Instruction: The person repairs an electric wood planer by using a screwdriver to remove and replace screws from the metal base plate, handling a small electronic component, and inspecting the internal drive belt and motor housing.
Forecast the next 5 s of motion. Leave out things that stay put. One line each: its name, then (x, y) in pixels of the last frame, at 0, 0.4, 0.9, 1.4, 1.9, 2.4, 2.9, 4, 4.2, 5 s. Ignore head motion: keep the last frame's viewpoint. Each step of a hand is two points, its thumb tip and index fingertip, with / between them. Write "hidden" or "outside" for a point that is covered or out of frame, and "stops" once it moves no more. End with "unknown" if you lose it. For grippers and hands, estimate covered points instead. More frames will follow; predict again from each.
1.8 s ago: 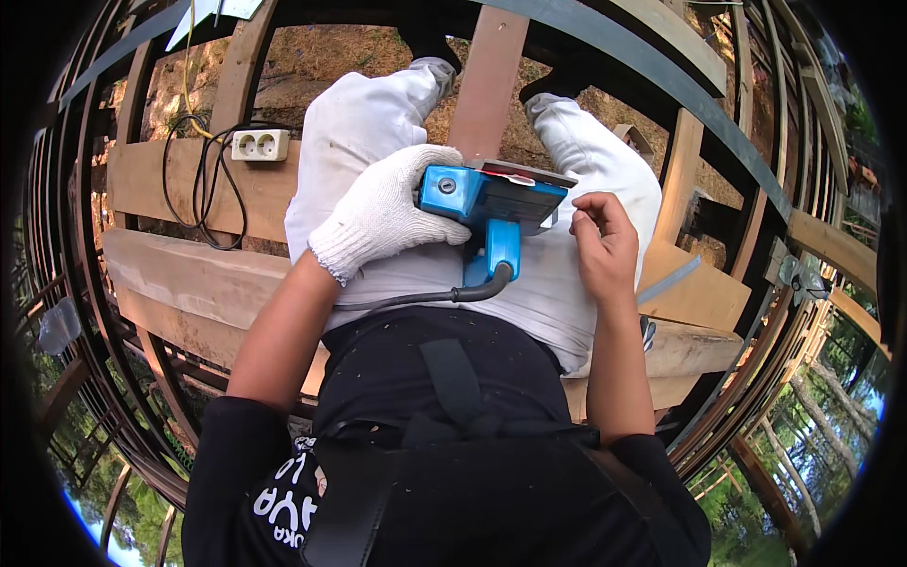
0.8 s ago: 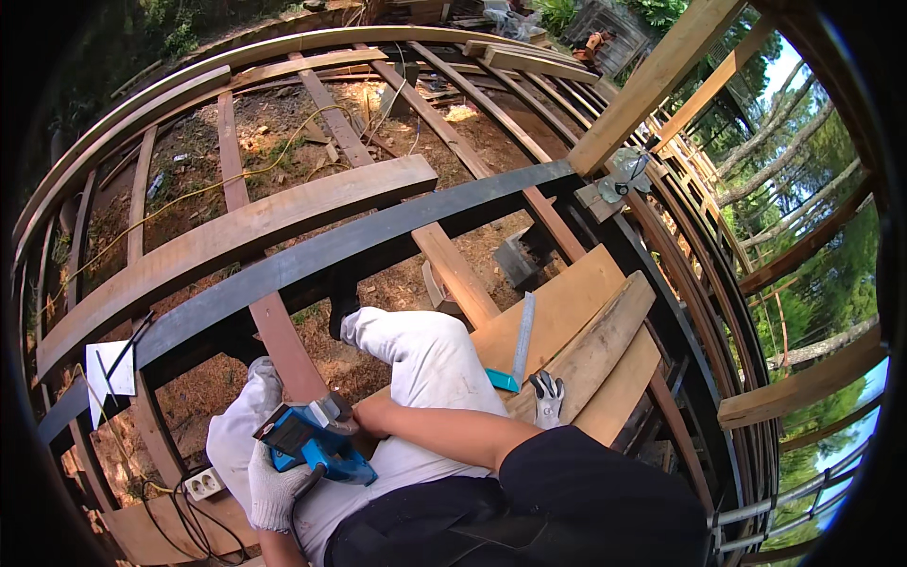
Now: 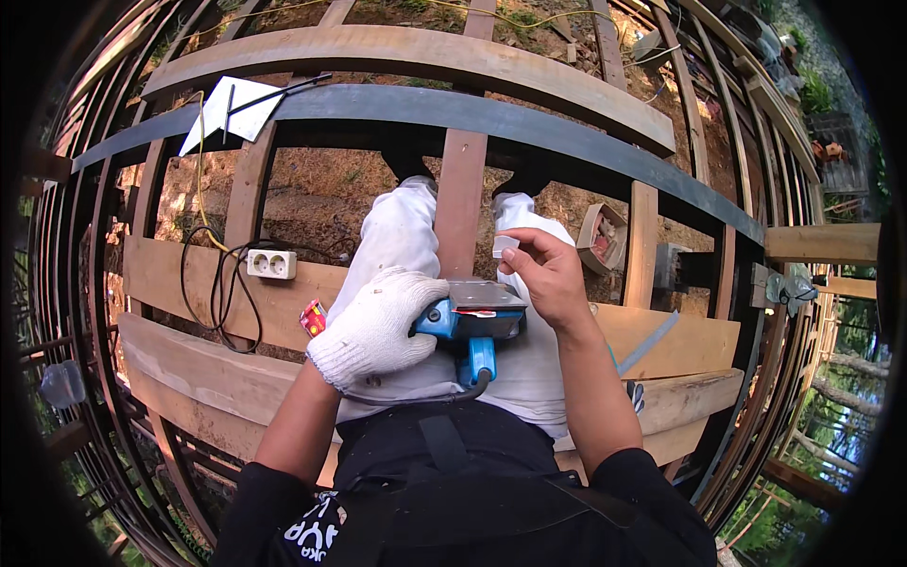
small folded paper shim: (505, 247) (480, 256) (478, 251) (476, 251) (480, 252) (458, 272) (439, 288) hidden hidden hidden
left hand: (431, 336)/(444, 284) (464, 246)/(472, 247) (473, 250)/(476, 262) (473, 260)/(467, 249) (475, 256)/(469, 252) (441, 280)/(440, 281) (432, 285)/(438, 287) (440, 298)/(438, 288) (441, 298)/(440, 288) (441, 302)/(444, 294)
right hand: (505, 252)/(497, 240) (490, 250)/(486, 245) (485, 252)/(478, 248) (481, 249)/(473, 243) (482, 253)/(480, 256) (480, 343)/(494, 299) (471, 354)/(504, 316) (496, 348)/(522, 314) (495, 348)/(522, 314) (486, 351)/(519, 314)

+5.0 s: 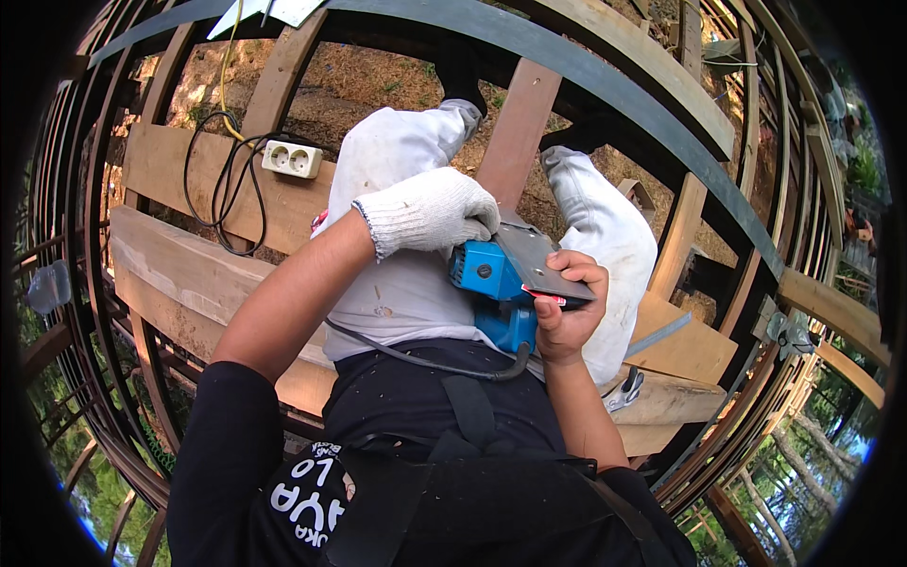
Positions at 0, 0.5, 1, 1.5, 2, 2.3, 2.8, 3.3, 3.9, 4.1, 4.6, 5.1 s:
left hand: (480, 236)/(484, 228) (480, 236)/(483, 227) (477, 234)/(479, 231) (483, 235)/(480, 229) (485, 235)/(480, 231) (486, 230)/(481, 230) (488, 235)/(477, 228) (483, 229)/(473, 223) (480, 229)/(483, 225) (492, 235)/(486, 230) (487, 234)/(481, 228) (467, 250)/(468, 224)
right hand: (530, 305)/(568, 272) (527, 303)/(566, 272) (527, 303)/(567, 273) (526, 303)/(566, 272) (526, 301)/(565, 273) (527, 301)/(566, 273) (516, 298)/(559, 274) (517, 298)/(560, 274) (530, 300)/(568, 274) (532, 300)/(569, 274) (569, 312)/(583, 264) (638, 330)/(643, 332)

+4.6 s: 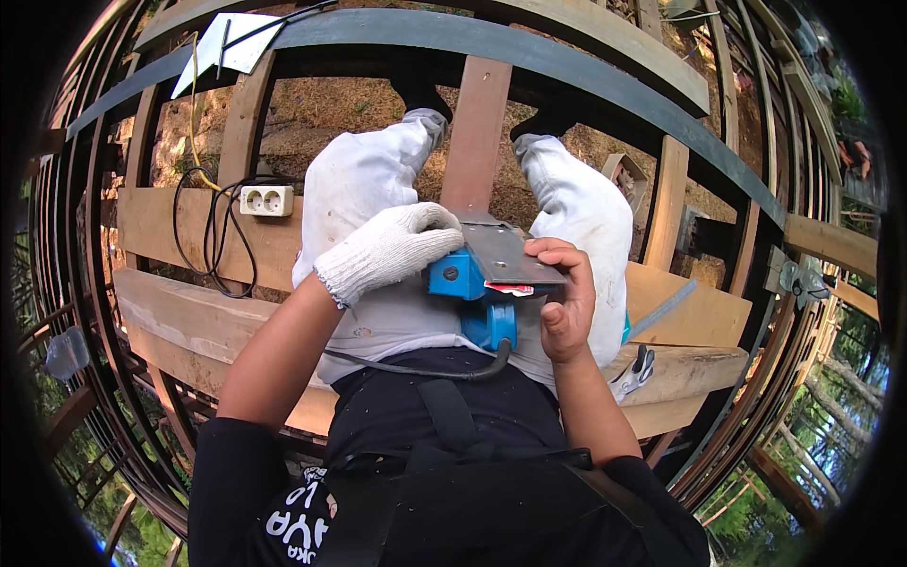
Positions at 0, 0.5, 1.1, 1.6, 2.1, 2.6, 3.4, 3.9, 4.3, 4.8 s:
blue electric planer: (490, 271) (470, 268) (485, 268) (488, 261) stops
screwdriver with wrapped handle: hidden (602, 275) (679, 257) (516, 137) (482, 138) (480, 137) (479, 143) (479, 140) (523, 144) (528, 146)
left hand: (454, 242)/(451, 236) (438, 261)/(438, 235) (454, 274)/(447, 235) (450, 275)/(448, 233) (448, 277)/(449, 233) (454, 281)/(449, 233) (453, 276)/(448, 232) stops
right hand: (541, 308)/(555, 255) (641, 308)/(647, 309) (683, 248)/(688, 249) (514, 134)/(551, 85) (477, 139)/(502, 87) (475, 139)/(498, 88) (477, 118)/(481, 77) (478, 103)/(483, 77) (529, 99)/(540, 76) (545, 83)/(544, 60)

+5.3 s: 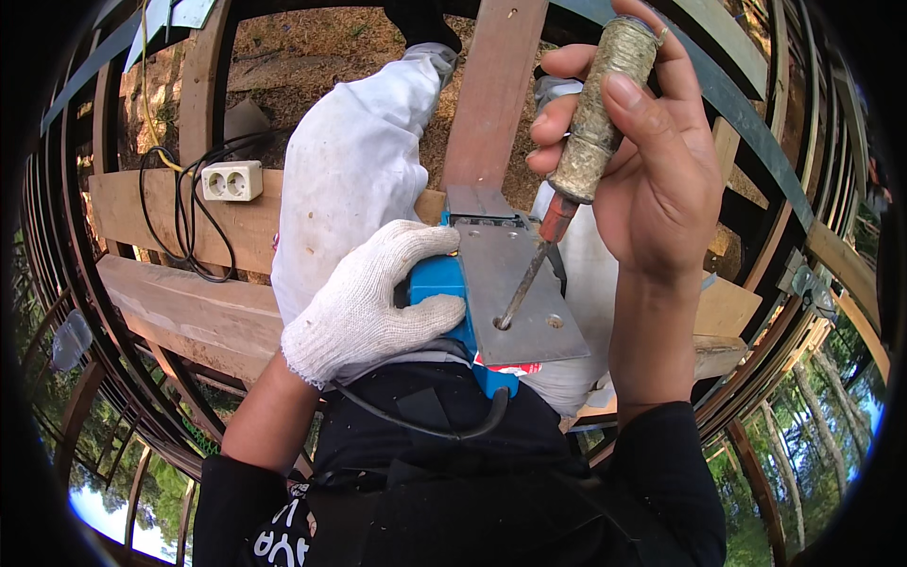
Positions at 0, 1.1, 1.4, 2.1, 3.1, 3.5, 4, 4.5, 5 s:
screwdriver with wrapped handle: (574, 181) (580, 182) (601, 192) (579, 179) (637, 345) (635, 340) (650, 172) (539, 136) (534, 137)
left hand: (446, 305)/(449, 240) (452, 305)/(450, 240) (452, 305)/(450, 240) (454, 305)/(449, 239) (465, 299)/(459, 239) (460, 294)/(457, 242) (454, 302)/(448, 244) (446, 307)/(450, 244) (444, 311)/(451, 244)
right hand: (633, 80)/(625, 8) (627, 83)/outside (653, 92)/(653, 9) (673, 72)/outside (610, 347)/(636, 262) (665, 316)/(655, 235) (725, 103)/(700, 49) (565, 47)/(542, 26) (560, 55)/(531, 32)

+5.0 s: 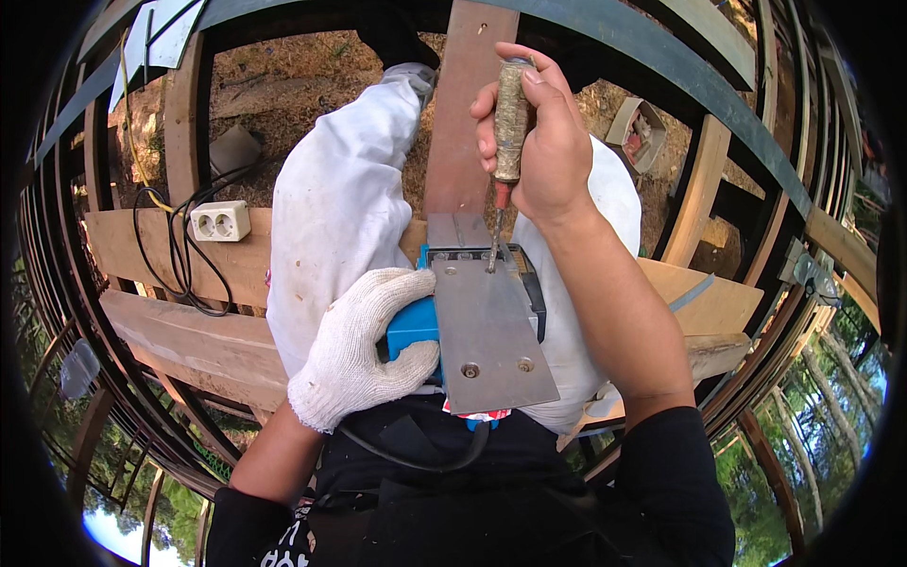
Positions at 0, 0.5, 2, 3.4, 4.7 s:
blue electric planer: (476, 326) (477, 326) (478, 333) (474, 360) (474, 343)
screwdriver with wrapped handle: (506, 166) (511, 168) (540, 180) (519, 181) (563, 229)
left hand: (426, 348)/(428, 283) (425, 346)/(430, 283) (436, 345)/(431, 282) (434, 384)/(415, 308) (462, 401)/(466, 365)
right hand: (526, 76)/(496, 52) (510, 86)/(511, 58) (563, 71)/(551, 76) (544, 74)/(538, 75) (637, 83)/(591, 57)

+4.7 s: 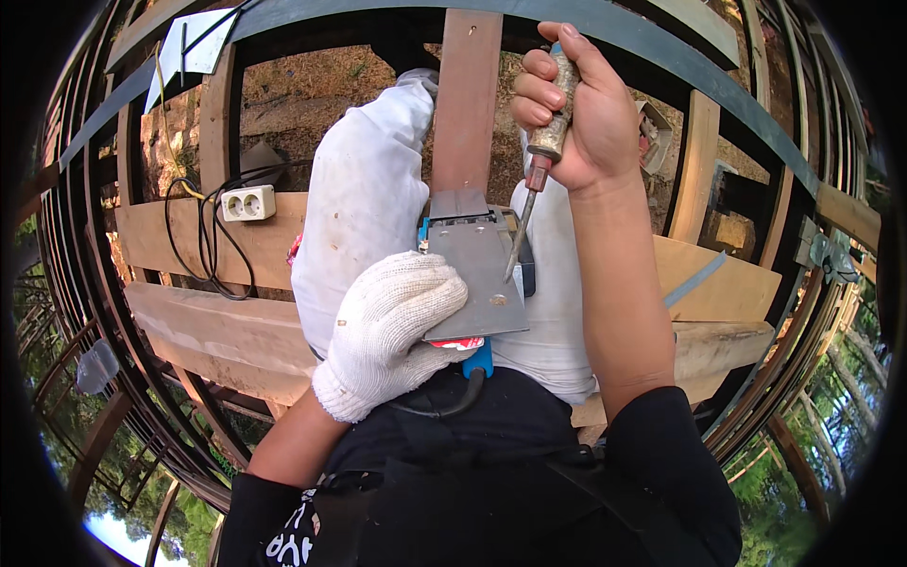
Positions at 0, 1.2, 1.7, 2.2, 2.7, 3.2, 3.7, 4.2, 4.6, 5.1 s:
screwdriver with wrapped handle: (540, 160) (524, 172) (511, 173) (508, 173) (515, 152) (452, 159) (436, 162) (426, 165) (441, 168) (507, 140)
left hand: (462, 342)/(460, 289) (451, 359)/(470, 298) (458, 352)/(467, 296) (459, 351)/(470, 295) (467, 339)/(454, 268) (460, 343)/(456, 272) (463, 345)/(458, 275) (461, 342)/(459, 276) (455, 342)/(449, 264) (460, 323)/(433, 237)
right hand: (574, 30)/(538, 20) (544, 26)/(496, 25) (503, 23)/(474, 23) (487, 36)/(473, 23) (528, 31)/(507, 8) (436, 25)/(422, 4) outside (423, 12)/outside (445, 20)/(409, 7) (507, 26)/(472, 9)

